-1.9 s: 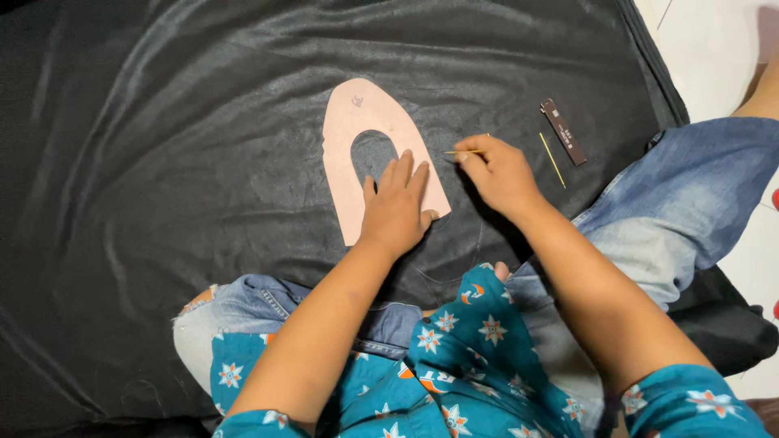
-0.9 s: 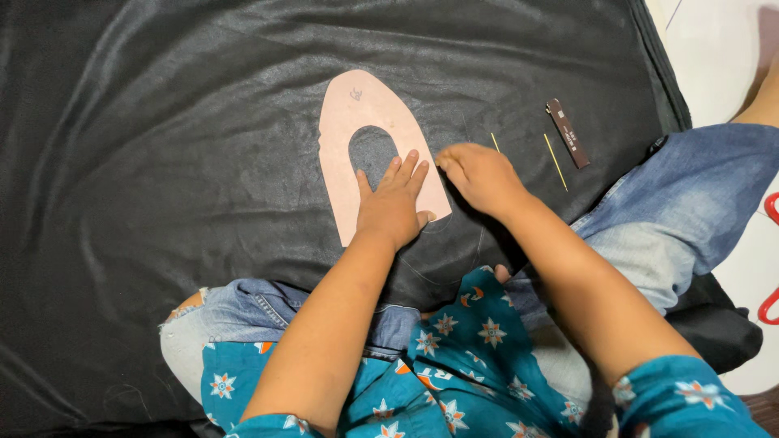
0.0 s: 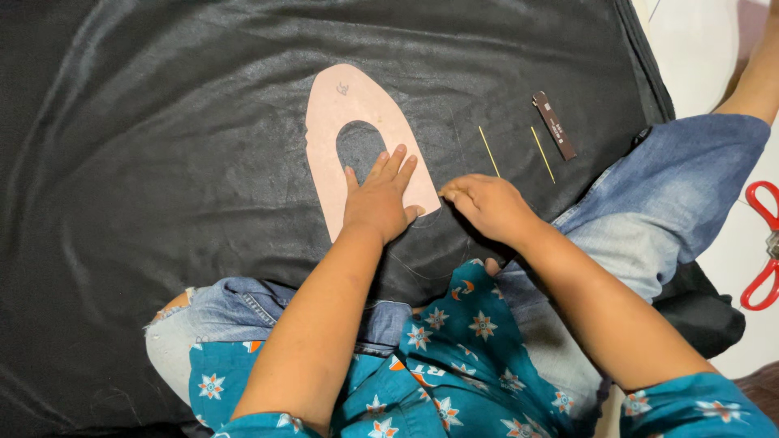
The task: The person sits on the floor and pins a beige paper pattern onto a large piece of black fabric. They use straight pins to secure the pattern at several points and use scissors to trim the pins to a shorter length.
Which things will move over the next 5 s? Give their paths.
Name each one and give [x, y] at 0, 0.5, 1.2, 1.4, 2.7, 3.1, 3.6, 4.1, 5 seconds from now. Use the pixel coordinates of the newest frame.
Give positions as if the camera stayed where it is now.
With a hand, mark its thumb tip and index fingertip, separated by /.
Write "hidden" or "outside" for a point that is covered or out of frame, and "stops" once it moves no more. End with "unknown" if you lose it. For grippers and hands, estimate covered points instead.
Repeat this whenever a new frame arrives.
thin yellow pin: [443, 195] [452, 200] [446, 208] [444, 211] hidden [427, 217] [461, 197] [488, 169] [473, 177]
left hand: [420, 214]/[414, 158] [419, 213]/[414, 158] [413, 215]/[408, 162] [402, 211]/[408, 160] [399, 213]/[404, 162] [399, 212]/[403, 161] [401, 213]/[404, 160] [406, 196]/[404, 161] [438, 202]/[439, 188]
right hand: [450, 194]/[444, 190] [455, 202]/[449, 198] [442, 222]/[437, 216] [445, 218]/[439, 212] [420, 226]/[415, 220] [431, 221]/[429, 216] [460, 184]/[451, 194] [492, 154]/[477, 164] [476, 171]/[463, 174]

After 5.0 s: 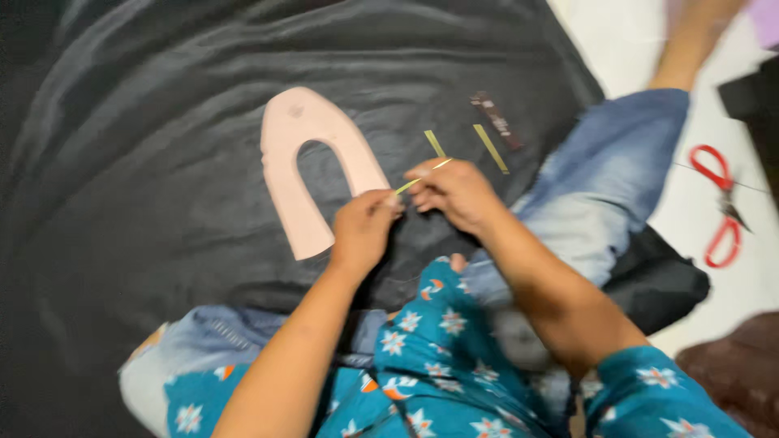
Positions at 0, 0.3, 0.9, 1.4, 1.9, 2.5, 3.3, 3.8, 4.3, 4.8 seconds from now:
red-handled scissors: [725, 204] [725, 204] [725, 204] [728, 205] [440, 207] [406, 237] [410, 245] [410, 247] [407, 243] [405, 242]
thin yellow pin: [422, 176] [392, 204] [364, 245] hidden hidden hidden hidden hidden hidden hidden
left hand: [392, 205]/[393, 191] [371, 195]/[377, 193] [363, 205]/[367, 195] [351, 219]/[359, 212] [343, 216]/[347, 206] [354, 222]/[354, 209] [358, 228]/[353, 226] [358, 230]/[354, 228] [354, 226]/[352, 222] [354, 225]/[354, 221]
right hand: [424, 171]/[414, 175] [424, 207]/[416, 197] [690, 250]/[732, 257] [706, 208]/[703, 207] [445, 231]/[438, 189] [408, 275]/[404, 234] [412, 278]/[402, 248] [415, 276]/[400, 250] [408, 276]/[402, 243] [404, 276]/[401, 240]

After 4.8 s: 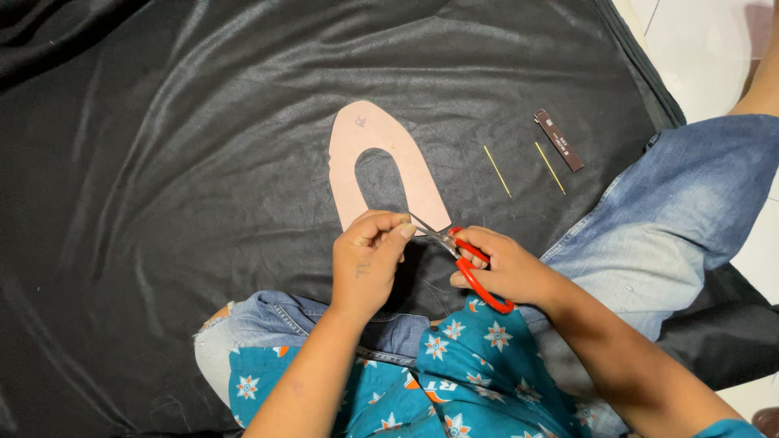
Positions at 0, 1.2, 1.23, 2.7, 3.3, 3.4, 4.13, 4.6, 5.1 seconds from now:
right hand: [453, 284]/[453, 249] [455, 281]/[443, 254] [456, 281]/[444, 255] [450, 275]/[436, 258] [452, 277]/[438, 267] [451, 275]/[436, 263] [452, 278]/[437, 265] [447, 272]/[437, 254] [447, 274]/[435, 255]

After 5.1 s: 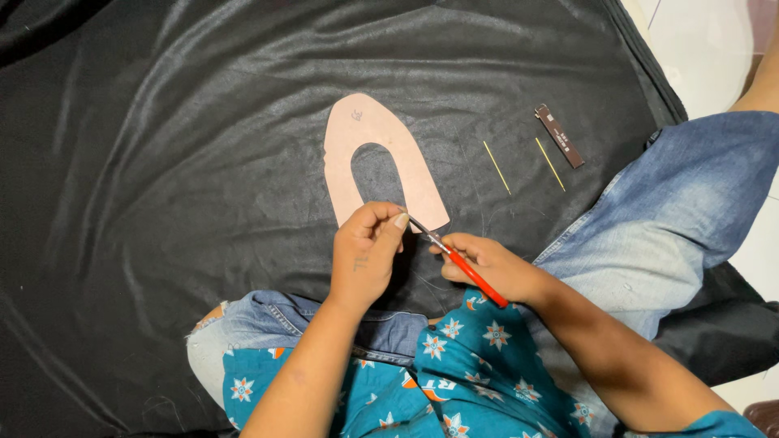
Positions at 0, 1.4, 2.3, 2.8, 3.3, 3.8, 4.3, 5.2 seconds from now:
red-handled scissors: [453, 255] [468, 244] [766, 217] [736, 273] stops
thin yellow pin: hidden hidden [416, 227] [431, 202] [447, 166] [412, 230] [425, 256] [374, 317]
left hand: [403, 219]/[403, 218] [398, 216]/[403, 213] [383, 216]/[379, 222] [376, 207]/[376, 208] [357, 255]/[354, 259] [352, 269]/[355, 258] [275, 241]/[332, 212] [235, 266]/[338, 204]
right hand: [445, 273]/[433, 254] [453, 246]/[443, 231] [739, 208]/[772, 236] [432, 238]/[412, 204] [443, 170]/[425, 169] [410, 230]/[397, 224] [415, 267]/[406, 255] [362, 323]/[350, 315]

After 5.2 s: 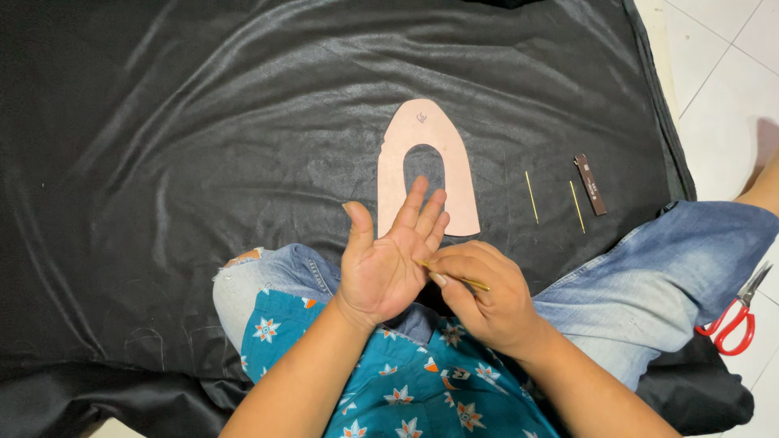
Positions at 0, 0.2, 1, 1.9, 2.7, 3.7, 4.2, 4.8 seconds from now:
thin yellow pin: [455, 276] [469, 278] [464, 277] [427, 302] [438, 308] [537, 211] [565, 183] [616, 191]
left hand: [343, 204]/[428, 181] [328, 201]/[422, 174] [309, 198]/[403, 164] [323, 198]/[423, 170] [303, 195]/[399, 156] [343, 182]/[406, 176] [407, 214]/[399, 204] [410, 227]/[400, 208]
right hand: [440, 280]/[436, 269] [447, 280]/[443, 272] [449, 280]/[447, 273] [418, 301]/[409, 292] [427, 308]/[420, 298] outside/[656, 408] [555, 187]/[560, 167] [610, 190]/[624, 179]

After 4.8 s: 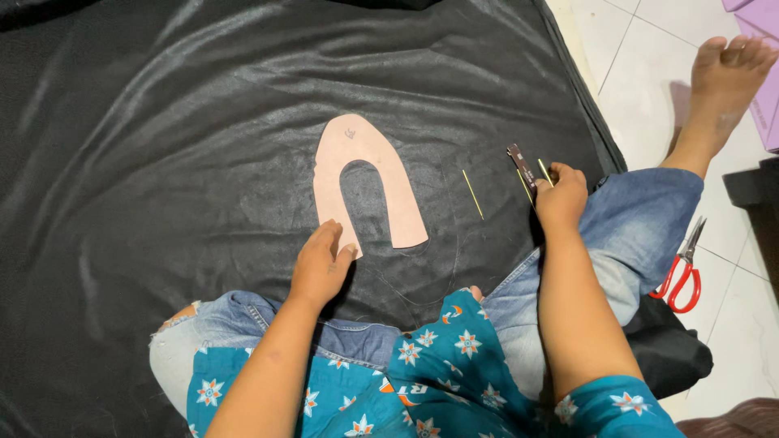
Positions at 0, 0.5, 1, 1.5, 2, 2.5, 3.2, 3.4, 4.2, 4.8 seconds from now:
thin yellow pin: [547, 174] [540, 174] [543, 163] [548, 165] [726, 229] hidden hidden hidden hidden hidden
thin yellow pin: [526, 189] [526, 189] [537, 169] [534, 169] hidden hidden [377, 185] [331, 172] [302, 156] [399, 153]
left hand: [350, 247]/[338, 229] [348, 249]/[339, 230] [349, 253]/[340, 235] [350, 252]/[342, 235] [349, 249]/[341, 234] [351, 247]/[341, 230] [352, 226]/[338, 199] [350, 218]/[328, 183] [348, 209]/[321, 173] [318, 200]/[296, 176]
right hand: [540, 174]/[551, 161] [528, 198]/[535, 193] [539, 171]/[545, 170] [549, 166]/[558, 163] [711, 225]/[747, 225] [693, 253]/[703, 253] [385, 178]/[381, 177] [338, 169]/[336, 169] [305, 150]/[309, 149] [387, 160]/[389, 144]

